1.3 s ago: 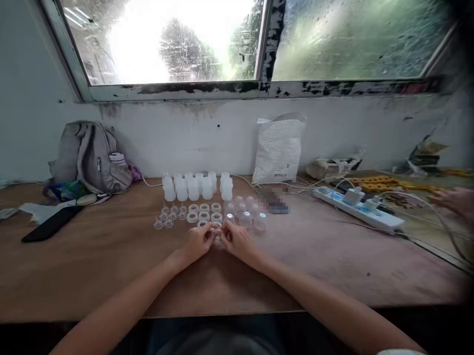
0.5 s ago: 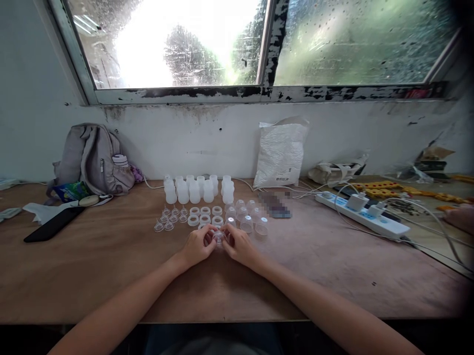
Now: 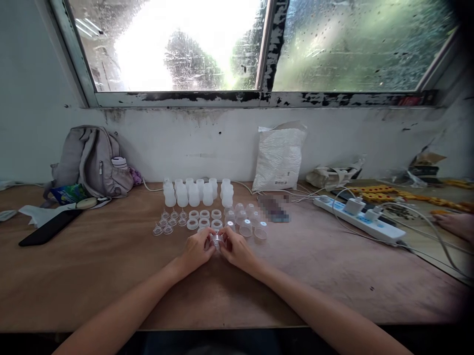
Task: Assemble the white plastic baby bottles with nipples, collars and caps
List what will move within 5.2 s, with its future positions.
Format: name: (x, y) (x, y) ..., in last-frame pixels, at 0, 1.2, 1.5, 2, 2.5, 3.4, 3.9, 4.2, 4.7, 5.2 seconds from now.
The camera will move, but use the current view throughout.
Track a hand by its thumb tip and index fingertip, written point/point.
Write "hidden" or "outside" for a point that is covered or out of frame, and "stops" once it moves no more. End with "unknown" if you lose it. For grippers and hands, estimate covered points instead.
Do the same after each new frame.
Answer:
left hand: (211, 244)/(215, 238) (212, 244)/(215, 241) (214, 245)/(215, 243) (212, 245)/(212, 241) (212, 247)/(213, 248) (215, 249)/(220, 241) (215, 246)/(219, 234) (214, 248)/(219, 236) (216, 251)/(219, 228) (180, 187)/(179, 184)

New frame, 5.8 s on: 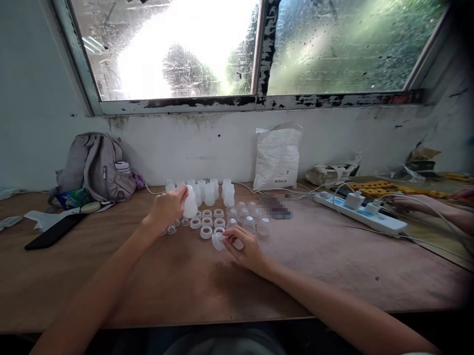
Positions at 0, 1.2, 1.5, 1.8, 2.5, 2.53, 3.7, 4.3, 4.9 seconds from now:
white collar with clear nipple: (218, 241) (220, 217) (213, 219) (215, 223) stops
white plastic baby bottle: (190, 203) (212, 236) (212, 237) (211, 242) (209, 251) stops
left hand: (187, 194)/(185, 195) (221, 250)/(217, 234) (221, 248)/(219, 235) (220, 247)/(220, 228) (214, 247)/(221, 250) (216, 248)/(220, 250) (215, 244)/(218, 243) stops
right hand: (225, 241)/(222, 237) (228, 214)/(226, 207) (215, 220)/(214, 208) (213, 229)/(215, 214) (217, 232)/(211, 223) (216, 231)/(212, 225) (218, 225)/(211, 213) (219, 222)/(212, 212) (218, 225)/(212, 217)

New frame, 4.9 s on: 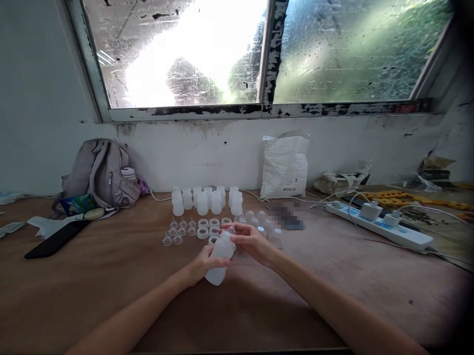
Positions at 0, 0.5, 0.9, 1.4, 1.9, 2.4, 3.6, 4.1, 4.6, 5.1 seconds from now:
white collar with clear nipple: (228, 239) (232, 243) (216, 226) (199, 214) (193, 213) (192, 193) (186, 193) stops
white plastic baby bottle: (219, 262) (225, 274) (212, 252) (198, 233) (192, 224) (191, 204) stops
left hand: (229, 261)/(231, 258) (233, 277)/(238, 270) (221, 258)/(220, 254) (208, 240)/(205, 225) (203, 228)/(196, 217) (172, 209)/(173, 205) (170, 216)/(171, 217) (171, 218)/(173, 219) (172, 219)/(173, 221) (180, 230)/(177, 232)
right hand: (232, 237)/(223, 228) (224, 246)/(219, 242) (205, 229)/(207, 227) (188, 218)/(191, 214) (186, 214)/(190, 208) (187, 193)/(193, 189) (180, 214)/(187, 211) (187, 211)/(191, 208) (193, 222)/(191, 222) (214, 249)/(212, 243)

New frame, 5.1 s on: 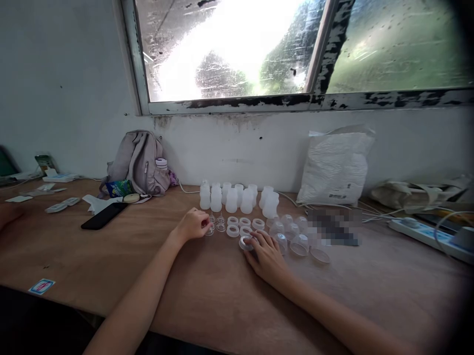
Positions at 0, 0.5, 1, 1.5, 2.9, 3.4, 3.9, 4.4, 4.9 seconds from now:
clear silicone nipple: (210, 229) (242, 252) (238, 248) (242, 249) (248, 246) stops
white screw collar ring: (246, 243) (253, 235) (240, 248) (242, 252) (247, 247) stops
left hand: (212, 224)/(208, 226) (247, 253)/(247, 246) (228, 235)/(236, 232) (238, 239)/(247, 240) (245, 249)/(250, 240) (245, 249)/(250, 242) (243, 245)/(249, 240) (243, 247)/(245, 242) (245, 246)/(244, 246)
right hand: (248, 250)/(245, 243) (255, 239)/(256, 229) (243, 257)/(240, 243) (248, 247)/(245, 249) (254, 250)/(248, 238) (253, 251)/(249, 237) (252, 246)/(248, 241) stops

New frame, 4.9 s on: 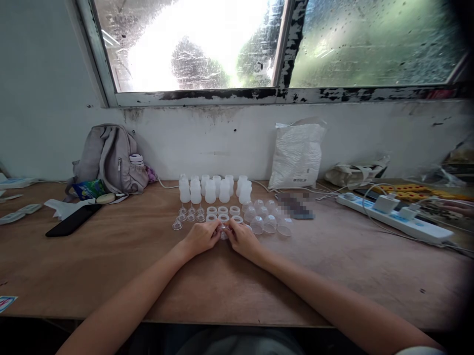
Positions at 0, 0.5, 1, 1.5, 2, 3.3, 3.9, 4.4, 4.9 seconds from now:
right hand: (228, 230)/(225, 229) (226, 231)/(225, 232) (226, 231)/(226, 234) (228, 229)/(225, 226) (228, 229)/(224, 226) (229, 233)/(224, 227) (227, 231)/(224, 228) (227, 227)/(229, 213) (225, 232)/(223, 226)

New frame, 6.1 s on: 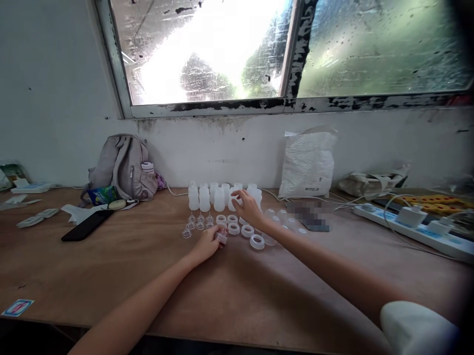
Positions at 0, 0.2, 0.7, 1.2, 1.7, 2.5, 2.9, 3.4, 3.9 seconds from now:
clear silicone nipple: (221, 237) (211, 239) (208, 234) (208, 230) (226, 213) (236, 228) stops
white screw collar ring: (221, 239) (210, 240) (208, 236) (209, 234) (225, 216) (235, 234) stops
white plastic baby bottle: hidden hidden (209, 192) (225, 184) (236, 249) (234, 252) stops
left hand: (218, 240)/(227, 234) (208, 244)/(218, 238) (206, 241)/(213, 233) (212, 241)/(213, 229) (231, 217)/(230, 208) (242, 240)/(239, 224) (242, 242)/(235, 221) (238, 240)/(232, 218) (231, 236)/(235, 222)
right hand: (234, 201)/(230, 197) (222, 182)/(218, 181) (208, 186)/(206, 186) (232, 175)/(233, 175) (239, 242)/(241, 226) (233, 260)/(230, 241) (233, 261)/(227, 236) (233, 262)/(227, 240) (233, 261)/(226, 241)

